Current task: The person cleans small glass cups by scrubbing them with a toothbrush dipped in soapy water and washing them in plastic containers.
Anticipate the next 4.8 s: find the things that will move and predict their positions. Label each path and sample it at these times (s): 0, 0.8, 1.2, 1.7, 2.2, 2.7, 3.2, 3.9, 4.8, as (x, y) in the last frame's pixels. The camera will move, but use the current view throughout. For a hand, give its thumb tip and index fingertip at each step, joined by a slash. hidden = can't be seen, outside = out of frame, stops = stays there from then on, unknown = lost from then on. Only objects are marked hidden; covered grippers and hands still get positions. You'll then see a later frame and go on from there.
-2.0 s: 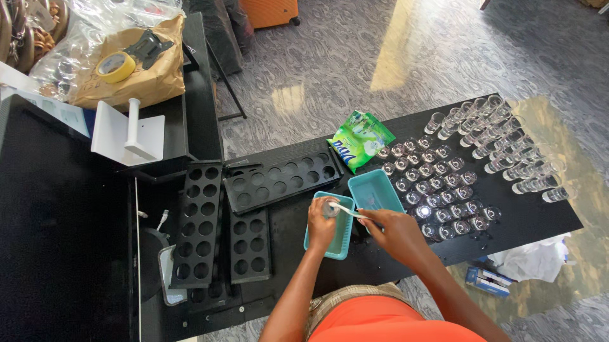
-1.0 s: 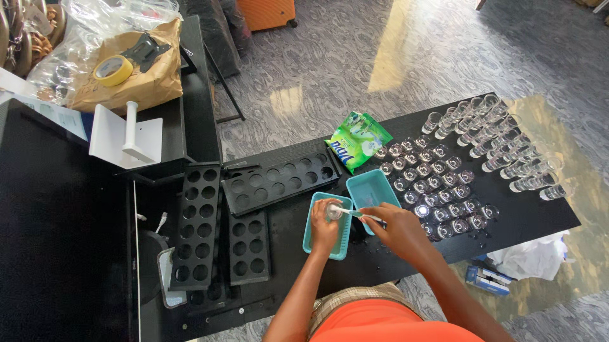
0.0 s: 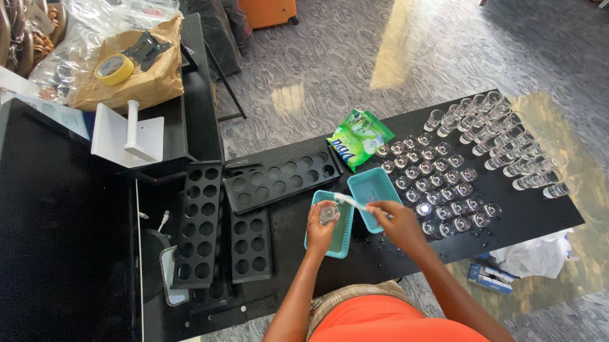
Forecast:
white and teal toothbrush: (360, 206) (338, 231) stops
clear shot glass: (328, 213) (328, 216) (327, 213) (326, 229) (344, 221) (373, 208) (370, 212) (371, 203) (370, 192)
clear shot glass: (370, 196) (370, 196) (370, 196) (370, 196) (370, 196) hidden hidden (401, 180) hidden
left hand: (338, 216)/(333, 205) (343, 221)/(333, 213) (343, 213)/(331, 212) (322, 209)/(330, 222) (345, 201)/(341, 205) (368, 194)/(366, 199) (377, 207)/(367, 207) (384, 201)/(373, 194) (378, 198)/(370, 180)
right hand: (373, 208)/(370, 204) (364, 221)/(360, 216) (368, 219)/(363, 215) (372, 220)/(368, 215) (373, 221)/(373, 216) (378, 204)/(371, 199) (367, 204)/(369, 189) (394, 189)/(387, 172) (392, 203)/(378, 177)

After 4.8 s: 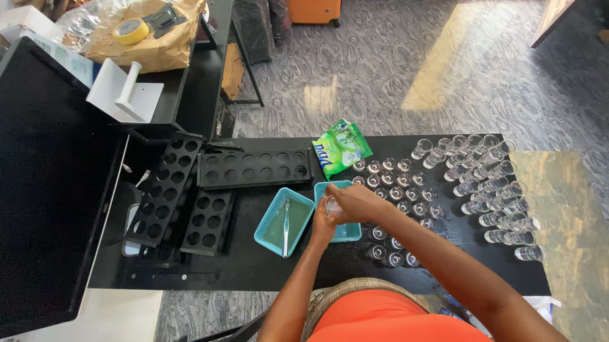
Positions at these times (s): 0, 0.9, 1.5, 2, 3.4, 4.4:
clear shot glass: hidden (345, 205) (350, 205) (348, 199) (346, 207) (349, 190)
left hand: (337, 213)/(334, 194) (340, 210)/(324, 201) (330, 211)/(327, 202) (344, 213)/(334, 202) (340, 216)/(329, 206) (341, 211)/(335, 203)
right hand: (337, 221)/(332, 193) (340, 212)/(340, 196) (341, 216)/(345, 197) (349, 208)/(342, 187) (341, 218)/(340, 200) (349, 200)/(342, 178)

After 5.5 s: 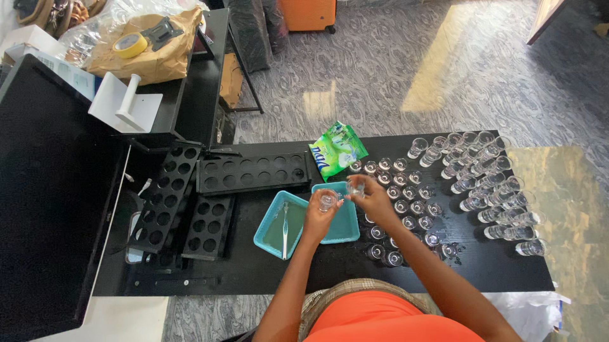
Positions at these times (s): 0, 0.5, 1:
clear shot glass: (326, 201) (336, 191) (330, 203)
clear shot glass: (356, 188) (346, 199) (345, 200)
left hand: (341, 202)/(333, 196) (334, 205)/(329, 183) (335, 210)/(324, 200)
right hand: (347, 198)/(348, 179) (338, 207)/(342, 186) (339, 208)/(341, 189)

